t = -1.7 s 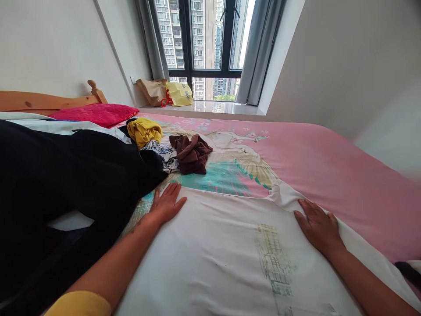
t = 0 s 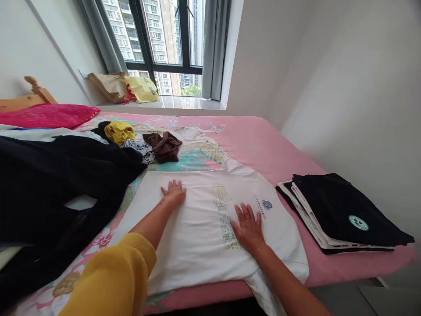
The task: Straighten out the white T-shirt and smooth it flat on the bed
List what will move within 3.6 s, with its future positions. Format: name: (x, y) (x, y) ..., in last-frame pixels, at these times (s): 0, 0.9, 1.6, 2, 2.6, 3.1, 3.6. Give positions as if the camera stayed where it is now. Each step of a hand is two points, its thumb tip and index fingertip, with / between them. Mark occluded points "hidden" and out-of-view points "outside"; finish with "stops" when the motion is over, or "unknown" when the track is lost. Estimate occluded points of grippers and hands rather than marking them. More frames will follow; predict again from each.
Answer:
white printed T-shirt: (210, 226) (207, 232) (204, 237) (213, 243) (211, 253) (212, 251) (214, 290)
left hand: (191, 186)/(185, 180) (113, 310)/(113, 270) outside/(131, 289) outside/(96, 308) outside outside/(95, 313) outside
right hand: (233, 218)/(236, 204) (265, 279)/(265, 250) outside/(289, 311) (303, 314)/(301, 291) (307, 310)/(302, 306) outside outside

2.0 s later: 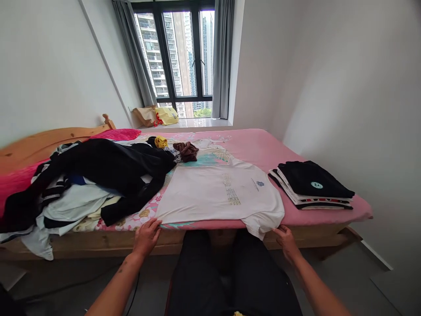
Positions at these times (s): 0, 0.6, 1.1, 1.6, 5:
white printed T-shirt: (220, 194) (219, 194) (219, 194) (220, 208) (225, 194)
left hand: (158, 229)/(161, 222) (159, 222)/(158, 224) (159, 221)/(161, 222) (150, 244)/(154, 240) (161, 206)/(160, 203)
right hand: (274, 230)/(277, 226) (272, 221)/(272, 224) (268, 225)/(268, 228) (284, 253)/(277, 257) (284, 205)/(285, 205)

